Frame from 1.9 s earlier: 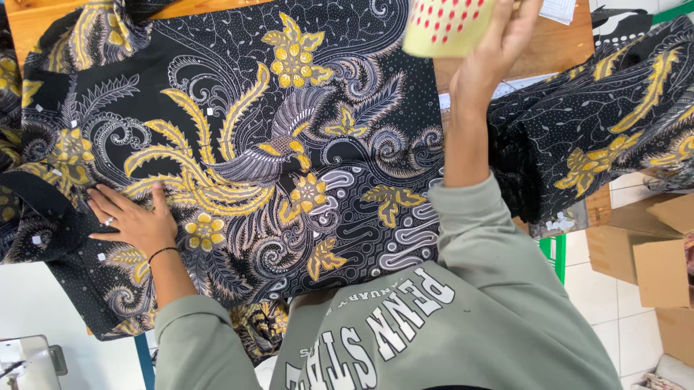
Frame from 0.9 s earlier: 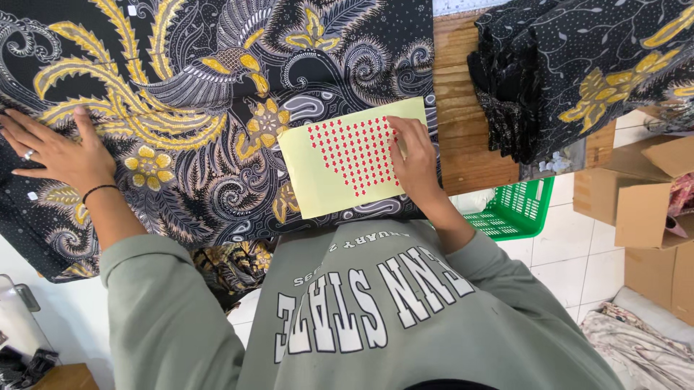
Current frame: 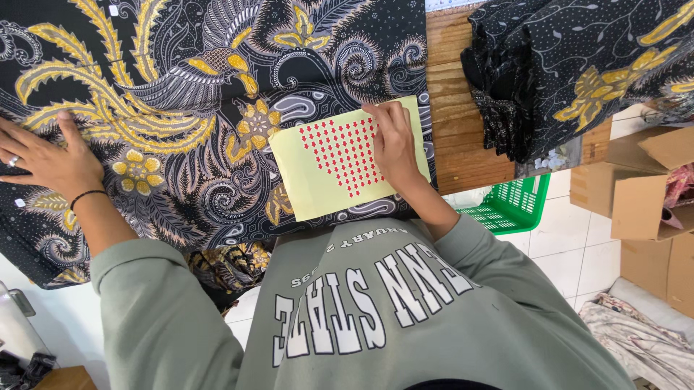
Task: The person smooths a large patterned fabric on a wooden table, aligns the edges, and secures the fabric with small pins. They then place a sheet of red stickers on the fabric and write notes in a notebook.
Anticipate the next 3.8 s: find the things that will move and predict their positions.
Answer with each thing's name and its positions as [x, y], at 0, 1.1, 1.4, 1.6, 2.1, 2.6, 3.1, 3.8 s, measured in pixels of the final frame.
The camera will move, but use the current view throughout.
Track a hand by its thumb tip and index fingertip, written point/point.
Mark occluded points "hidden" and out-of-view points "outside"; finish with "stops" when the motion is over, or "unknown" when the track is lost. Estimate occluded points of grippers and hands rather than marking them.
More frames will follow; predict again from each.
left hand: [67, 110]/outside [77, 109]/[1, 116] [77, 111]/[4, 118] [77, 109]/[4, 116] [74, 109]/[7, 120] [77, 117]/[12, 125] [79, 118]/[22, 130] [79, 114]/[11, 124]
right hand: [382, 130]/[366, 105] [387, 78]/[379, 76] [384, 76]/[375, 75] [386, 73]/[388, 56] [405, 105]/[386, 79] [440, 89]/[423, 56] [390, 134]/[381, 123] [392, 141]/[372, 118]

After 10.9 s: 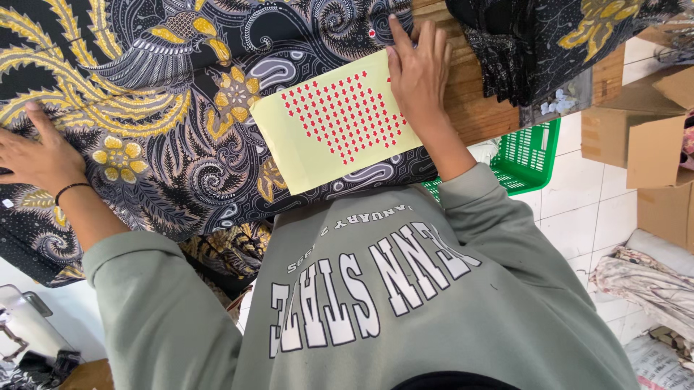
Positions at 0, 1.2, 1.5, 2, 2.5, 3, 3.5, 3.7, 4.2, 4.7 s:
yellow sheet of red arrow stickers: [336, 120] [368, 110] stops
left hand: [34, 108]/outside [29, 100]/outside [21, 99]/outside [23, 102]/outside [35, 95]/outside [38, 96]/outside [39, 93]/outside [31, 94]/outside stops
right hand: [388, 48]/[397, 14] [328, 100]/[347, 47] [400, 86]/[400, 60] [380, 67]/[371, 28] [368, 34]/[372, 22] [369, 32]/[373, 28] [301, 95]/[298, 50] [301, 95]/[305, 40] [409, 31]/[414, 5] [362, 34]/[363, 30]

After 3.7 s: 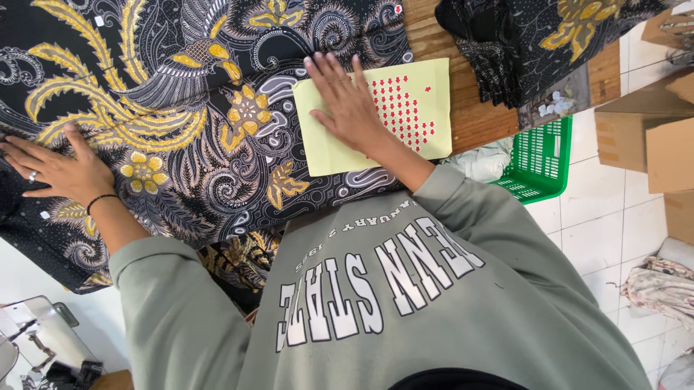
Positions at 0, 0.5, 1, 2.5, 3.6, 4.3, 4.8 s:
yellow sheet of red arrow stickers: [373, 116] [372, 118] [373, 120] [373, 120] [368, 122] [579, 27] outside
right hand: [308, 110]/[311, 60] [406, 46]/[409, 22] [364, 52]/[364, 48] [365, 50]/[372, 49] [431, 110]/[470, 66] [672, 57]/outside outside

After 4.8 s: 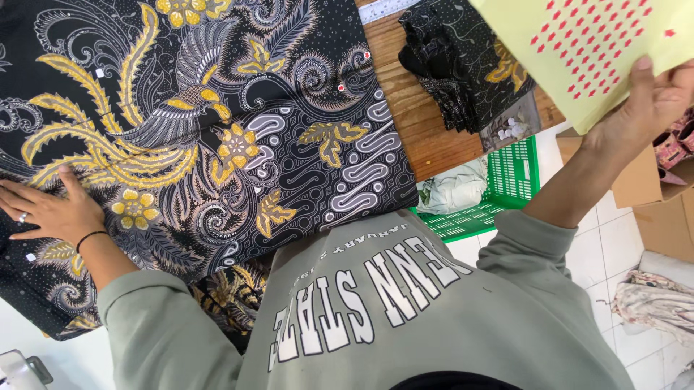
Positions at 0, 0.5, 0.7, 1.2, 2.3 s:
yellow sheet of red arrow stickers: [591, 27] [442, 184] [463, 163] [473, 143] [476, 135]
left hand: [66, 163]/[0, 183] [75, 162]/[20, 180] [76, 163]/[30, 182] [79, 166]/[19, 185] [81, 171]/[28, 192]
right hand: [635, 63]/[655, 47] [486, 167]/[481, 154] [515, 155]/[516, 143] [520, 127]/[535, 117] [381, 125]/[386, 96]

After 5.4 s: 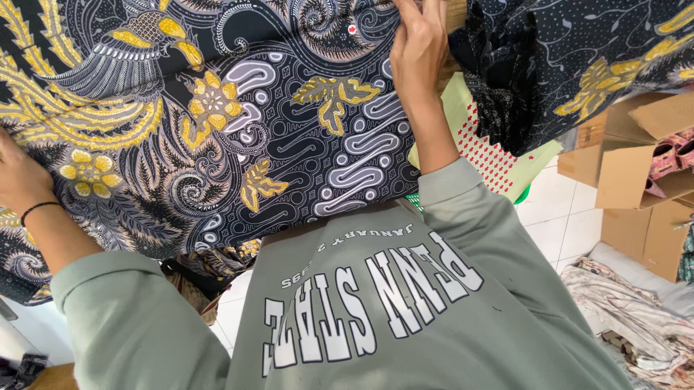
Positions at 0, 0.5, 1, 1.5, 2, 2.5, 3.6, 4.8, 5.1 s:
black and gold batik shirt: [130, 81] [130, 81] [130, 81] [165, 69] [167, 64] [116, 106] [112, 107] outside outside
small red arrow sticker: [352, 29] [352, 29] [352, 29] [352, 29] [349, 17] hidden [87, 87] outside hidden
small red arrow sticker: [415, 34] [415, 34] [415, 34] outside outside hidden [40, 66] outside hidden
right hand: [405, 21]/outside [420, 71]/[411, 44] [411, 73]/[415, 56] outside outside unknown

